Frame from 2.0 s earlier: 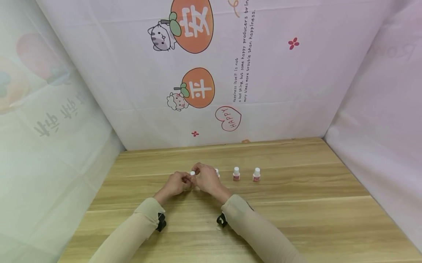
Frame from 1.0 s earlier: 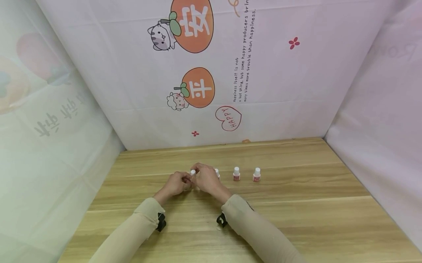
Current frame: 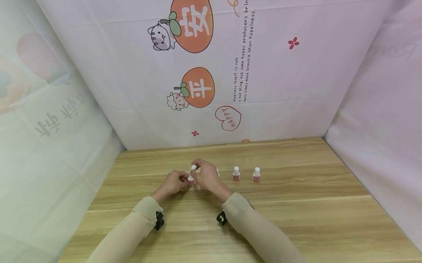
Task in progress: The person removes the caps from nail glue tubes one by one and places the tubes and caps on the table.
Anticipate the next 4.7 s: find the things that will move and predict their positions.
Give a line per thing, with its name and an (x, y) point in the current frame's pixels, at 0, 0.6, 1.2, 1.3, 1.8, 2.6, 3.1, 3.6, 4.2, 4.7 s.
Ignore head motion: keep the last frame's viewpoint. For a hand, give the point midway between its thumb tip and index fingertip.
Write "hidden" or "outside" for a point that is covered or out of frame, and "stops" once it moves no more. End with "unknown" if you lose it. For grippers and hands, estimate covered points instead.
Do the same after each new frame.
small nail glue bottle with pink label: (191, 180) (187, 179) (180, 178) (179, 177) (176, 177) stops
white glue cap with brush: (194, 167) (195, 166) (194, 167) (193, 168) (192, 171) (189, 172) (188, 172) (186, 172) (184, 174) (184, 175)
left hand: (194, 183) (189, 182) (184, 180) (182, 180) (179, 180) (176, 181) (173, 185) (174, 188) stops
right hand: (196, 167) (196, 167) (195, 168) (195, 168) (193, 171) (191, 172) (189, 172) (188, 172) (189, 175) (189, 176)

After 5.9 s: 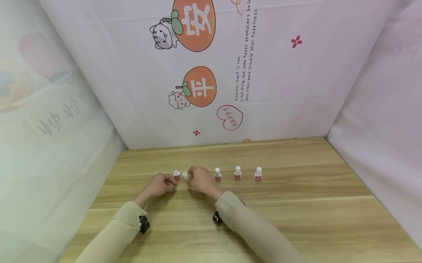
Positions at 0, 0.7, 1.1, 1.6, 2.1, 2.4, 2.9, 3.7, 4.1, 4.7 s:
left hand: (178, 187) (180, 188) (180, 189) (183, 189) (187, 189) (188, 189) (193, 188) (198, 189) (200, 189) (204, 188)
right hand: (192, 179) (194, 180) (196, 182) (199, 183) (201, 183) (202, 183) (205, 183) (211, 183) (215, 183) (220, 183)

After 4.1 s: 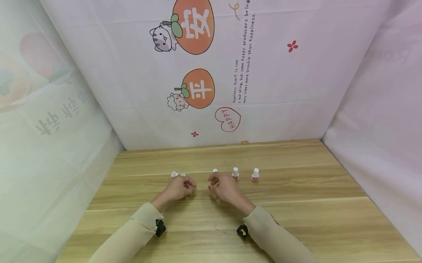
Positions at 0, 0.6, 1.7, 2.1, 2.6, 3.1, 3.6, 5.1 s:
left hand: (198, 190) (202, 189) (210, 184) (212, 181) (214, 180) stops
right hand: (213, 184) (218, 183) (224, 177) (223, 175) (222, 174) stops

